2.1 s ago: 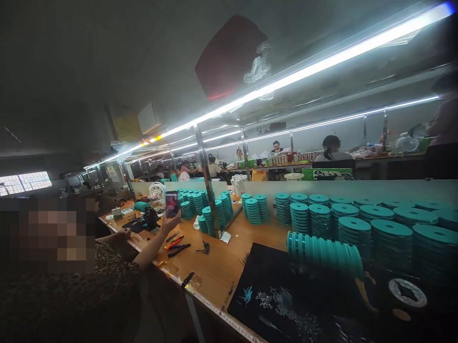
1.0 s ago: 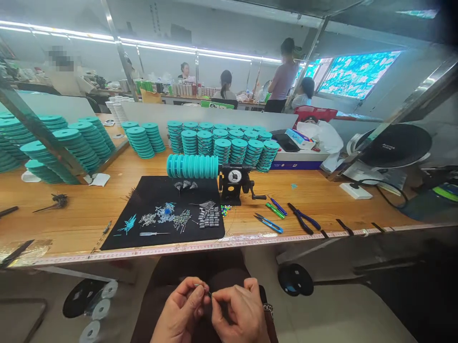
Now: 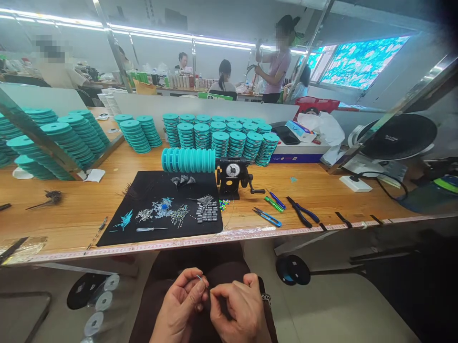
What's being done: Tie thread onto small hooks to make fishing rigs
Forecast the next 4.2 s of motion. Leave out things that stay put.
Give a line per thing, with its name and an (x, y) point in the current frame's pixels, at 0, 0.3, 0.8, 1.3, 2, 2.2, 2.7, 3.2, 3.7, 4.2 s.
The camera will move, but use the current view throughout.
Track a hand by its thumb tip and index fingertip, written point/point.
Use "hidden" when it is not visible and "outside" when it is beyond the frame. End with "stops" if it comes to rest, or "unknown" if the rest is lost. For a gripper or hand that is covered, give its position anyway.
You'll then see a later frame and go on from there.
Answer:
small rig piece with thread: (202, 280) (203, 279) (203, 278) (204, 279) (205, 280) (210, 284) stops
left hand: (205, 282)/(202, 275) (208, 281)/(204, 274) (208, 282)/(204, 272) (209, 281)/(205, 272) (210, 281)/(204, 273) (210, 281)/(207, 278) (211, 286)/(209, 283) (208, 285)/(210, 290) stops
right hand: (219, 290)/(216, 301) (219, 288)/(216, 298) (221, 287)/(218, 296) (221, 286)/(218, 297) (222, 286)/(218, 297) (223, 284)/(220, 295) (222, 283)/(218, 291) (223, 286)/(219, 294) stops

